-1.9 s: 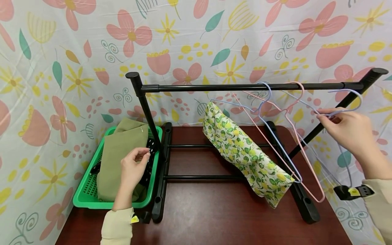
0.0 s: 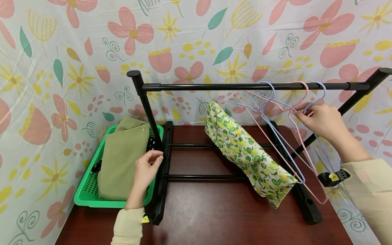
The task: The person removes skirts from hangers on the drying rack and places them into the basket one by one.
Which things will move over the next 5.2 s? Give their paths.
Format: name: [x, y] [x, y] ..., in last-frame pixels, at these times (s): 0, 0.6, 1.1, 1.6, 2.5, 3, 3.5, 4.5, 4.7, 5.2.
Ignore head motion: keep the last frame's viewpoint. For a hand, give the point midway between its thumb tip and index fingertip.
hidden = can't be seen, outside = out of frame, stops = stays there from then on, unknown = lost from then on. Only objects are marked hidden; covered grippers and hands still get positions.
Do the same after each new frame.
blue wire hanger: [260, 114] [260, 114] [260, 114] [260, 114] [260, 114] [260, 114] [259, 113] [257, 112] [257, 112] [257, 106]
left hand: [169, 155] [175, 158] [175, 164] [179, 169] [185, 168] [189, 168] [192, 167] [195, 167] stops
right hand: [306, 116] [306, 117] [312, 118] [318, 118] [284, 114] [271, 113] [267, 115] [262, 113] [262, 113] [262, 107]

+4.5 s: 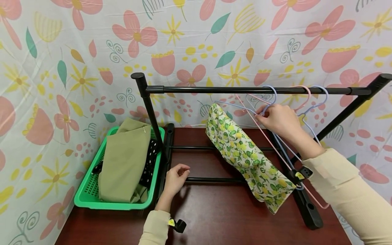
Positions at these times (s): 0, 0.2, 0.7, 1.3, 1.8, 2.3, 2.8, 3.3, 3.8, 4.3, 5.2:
blue wire hanger: [258, 116] [258, 116] [258, 109] [252, 108] [247, 110] [240, 111] [234, 113] [232, 114] [234, 111] [236, 112] [240, 111]
lemon-print skirt: [248, 158] [247, 158] [247, 152] [242, 152] [238, 153] [231, 153] [227, 155] [223, 155] [220, 154] [216, 153] [212, 151]
left hand: [196, 169] [196, 169] [199, 169] [201, 168] [204, 164] [208, 162] [210, 160] [208, 160] [204, 161] [198, 160] [192, 151]
right hand: [263, 116] [263, 116] [263, 111] [259, 110] [256, 114] [245, 113] [238, 114] [238, 116] [240, 113] [242, 115] [250, 117]

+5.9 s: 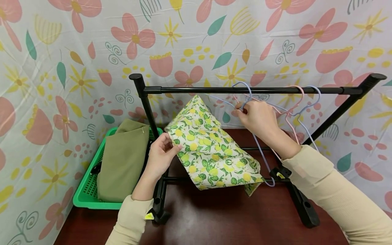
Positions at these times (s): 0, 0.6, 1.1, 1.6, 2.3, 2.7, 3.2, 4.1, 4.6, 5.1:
blue wire hanger: [238, 110] [241, 110] [246, 109] [246, 108] [247, 108] [247, 108] [246, 108] [246, 108] [250, 109] [253, 109]
lemon-print skirt: [209, 147] [207, 146] [206, 143] [205, 143] [205, 141] [202, 139] [197, 138] [161, 148] [143, 151] [127, 151]
left hand: [186, 145] [178, 143] [171, 142] [168, 139] [165, 142] [159, 136] [151, 130] [129, 125] [102, 122] [75, 122]
right hand: [247, 116] [252, 114] [253, 113] [253, 113] [254, 113] [255, 113] [255, 113] [250, 106] [255, 108] [263, 112]

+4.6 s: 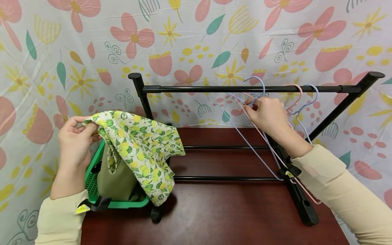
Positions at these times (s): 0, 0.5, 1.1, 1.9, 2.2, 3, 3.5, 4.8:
blue wire hanger: [248, 108] [251, 108] [252, 108] [259, 112] stops
lemon-print skirt: [142, 150] [126, 150] [110, 151] [112, 154] [120, 159] [129, 163] [129, 164] [129, 169]
left hand: [101, 120] [74, 121] [48, 120] [64, 121] [88, 130] [123, 152] [134, 154] [142, 171]
right hand: [254, 107] [261, 111] [259, 111] [267, 114] stops

